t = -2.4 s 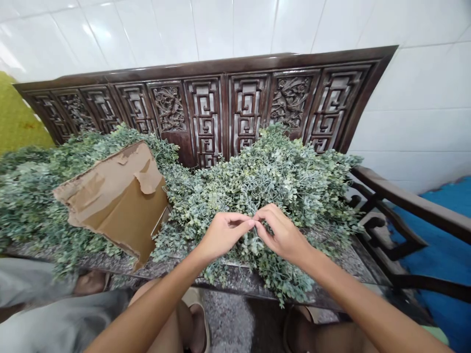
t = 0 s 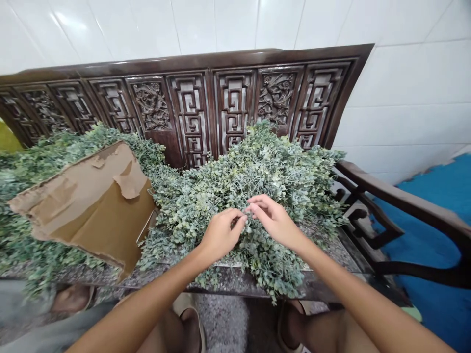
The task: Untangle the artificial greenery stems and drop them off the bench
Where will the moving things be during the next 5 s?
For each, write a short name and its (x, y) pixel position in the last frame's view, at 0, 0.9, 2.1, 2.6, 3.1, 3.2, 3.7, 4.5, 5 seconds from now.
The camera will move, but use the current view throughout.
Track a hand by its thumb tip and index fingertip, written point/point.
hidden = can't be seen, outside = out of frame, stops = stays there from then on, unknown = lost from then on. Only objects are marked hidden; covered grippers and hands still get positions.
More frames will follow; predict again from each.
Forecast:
artificial greenery stem with thin green strands: (258, 239) (252, 240) (250, 251) (252, 240) (249, 247) (249, 247) (250, 245) (252, 243) (253, 232)
left hand: (245, 218)/(245, 225) (239, 217)/(243, 214) (249, 239)/(246, 251) (211, 246)/(206, 251) (174, 236)/(169, 236) (172, 232)/(168, 231) (197, 208)/(197, 210) (240, 215)/(249, 213) (234, 225)/(237, 221)
right hand: (252, 207)/(248, 204) (245, 215)/(241, 214) (241, 225)/(246, 235) (244, 221)/(248, 227) (243, 228)/(246, 231) (243, 228)/(245, 231) (242, 219)/(245, 221) (243, 229)/(244, 220) (250, 208)/(254, 209)

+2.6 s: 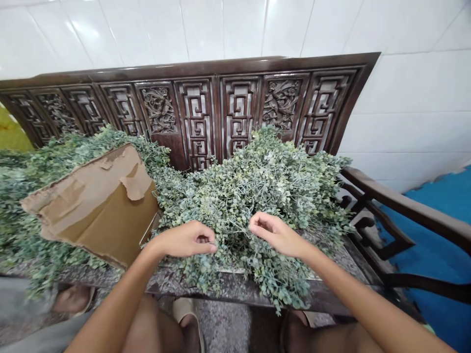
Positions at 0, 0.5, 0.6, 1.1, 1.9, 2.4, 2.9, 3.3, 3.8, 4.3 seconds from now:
artificial greenery stem with thin green strands: (258, 247) (255, 254) (254, 253) (256, 252) (257, 250) (259, 238) (253, 252) (255, 253) stops
left hand: (216, 252)/(210, 256) (177, 239)/(172, 239) (176, 236)/(172, 234) (202, 212)/(202, 214) (245, 221)/(255, 219) (239, 231)/(242, 226) (246, 230)/(245, 230) (245, 235)/(244, 230) (248, 237)/(251, 236) (247, 236)/(248, 241)
right hand: (250, 227)/(253, 233) (248, 235)/(251, 237) (248, 235)/(250, 237) (247, 225)/(250, 226) (248, 235)/(249, 226) (256, 214)/(259, 215) (249, 226)/(248, 223) (248, 229)/(246, 232) (254, 235)/(250, 236) (251, 237)/(251, 241)

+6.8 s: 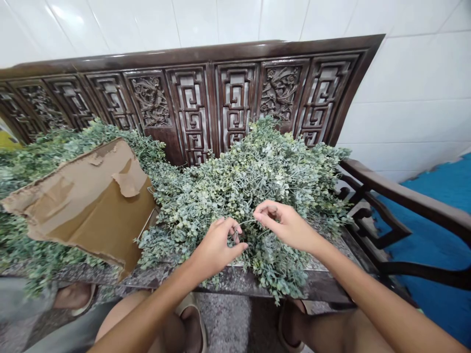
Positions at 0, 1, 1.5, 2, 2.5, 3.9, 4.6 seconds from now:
artificial greenery stem with thin green strands: (258, 241) (255, 246) (254, 248) (255, 252) (259, 240) (280, 219) (262, 239)
left hand: (244, 244)/(241, 235) (240, 227)/(243, 220) (237, 229)/(240, 231) (241, 233)/(243, 243) (204, 240)/(200, 250) (174, 196)/(174, 201) (263, 237)/(262, 232)
right hand: (257, 214)/(257, 217) (248, 223)/(238, 221) (246, 227)/(240, 230) (253, 231)/(252, 237) (259, 214)/(255, 219) (291, 183)/(291, 184) (274, 195)/(271, 197)

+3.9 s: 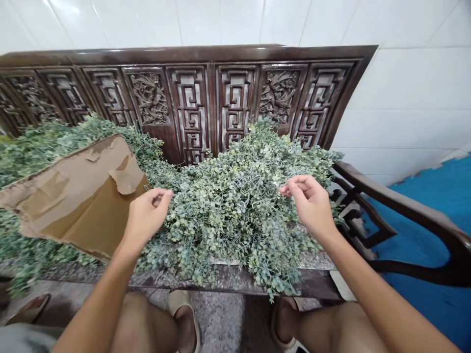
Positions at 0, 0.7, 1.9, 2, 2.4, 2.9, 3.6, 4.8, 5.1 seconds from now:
artificial greenery stem with thin green strands: (277, 218) (259, 237) (246, 239) stops
left hand: (172, 194)/(172, 200) (260, 235)/(259, 231) (244, 232)/(244, 227) (244, 230)/(244, 229) (240, 228)/(240, 234) (237, 243)/(242, 229) (240, 233)/(239, 219) (240, 232)/(240, 225) (240, 233)/(243, 225)
right hand: (288, 184)/(287, 185) (272, 195)/(269, 196) (253, 232)/(244, 231) (253, 232)/(245, 232) (256, 229)/(250, 230) (258, 229)/(254, 229) (246, 228)/(249, 234) (248, 233)/(251, 235) (250, 239)/(253, 238)

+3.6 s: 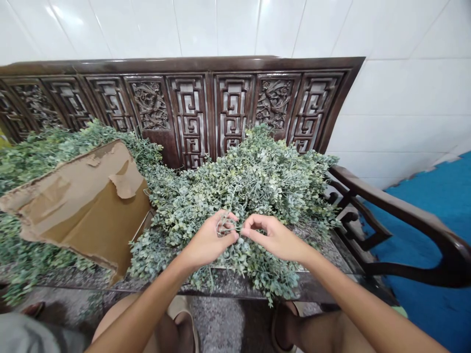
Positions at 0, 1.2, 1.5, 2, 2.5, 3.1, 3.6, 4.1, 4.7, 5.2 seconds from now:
left hand: (237, 235)/(236, 222) (238, 234)/(237, 227) (238, 236)/(240, 227) (236, 232)/(236, 222) (241, 242)/(241, 232) (238, 233)/(236, 241) (241, 227)/(238, 235) (240, 226)/(237, 232) (238, 228)/(235, 235) (238, 224)/(238, 220)
right hand: (243, 230)/(246, 236) (245, 235)/(248, 238) (247, 242)/(250, 240) (242, 237)/(245, 234) (241, 230)/(247, 232) (249, 235)/(247, 237) (244, 232)/(241, 227) (244, 228)/(240, 224) (239, 228)/(233, 229) (243, 222)/(243, 226)

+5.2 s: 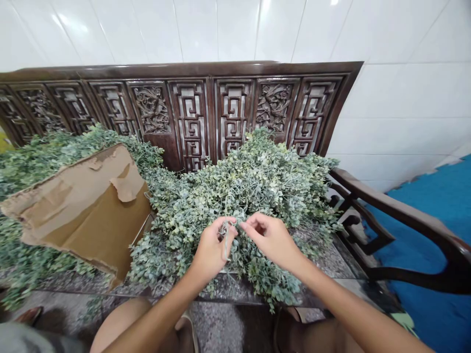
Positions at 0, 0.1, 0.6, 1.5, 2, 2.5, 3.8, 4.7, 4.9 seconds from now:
artificial greenery stem with thin green strands: (237, 241) (239, 243) (244, 245) (246, 262) (246, 250) (257, 244) (243, 243) (241, 270) (244, 270)
left hand: (239, 227)/(238, 223) (241, 233)/(241, 221) (234, 232)/(242, 214) (233, 249)/(237, 254) (235, 243)/(242, 242) (175, 227)/(180, 229) (232, 234)/(239, 231) (237, 255)/(232, 250) (237, 241)/(238, 241)
right hand: (244, 225)/(244, 230) (242, 225)/(240, 231) (245, 228)/(248, 235) (246, 241)/(250, 248) (258, 224)/(257, 229) (260, 221)/(259, 223) (250, 224)/(244, 223) (242, 238)/(238, 238) (245, 239)/(242, 237)

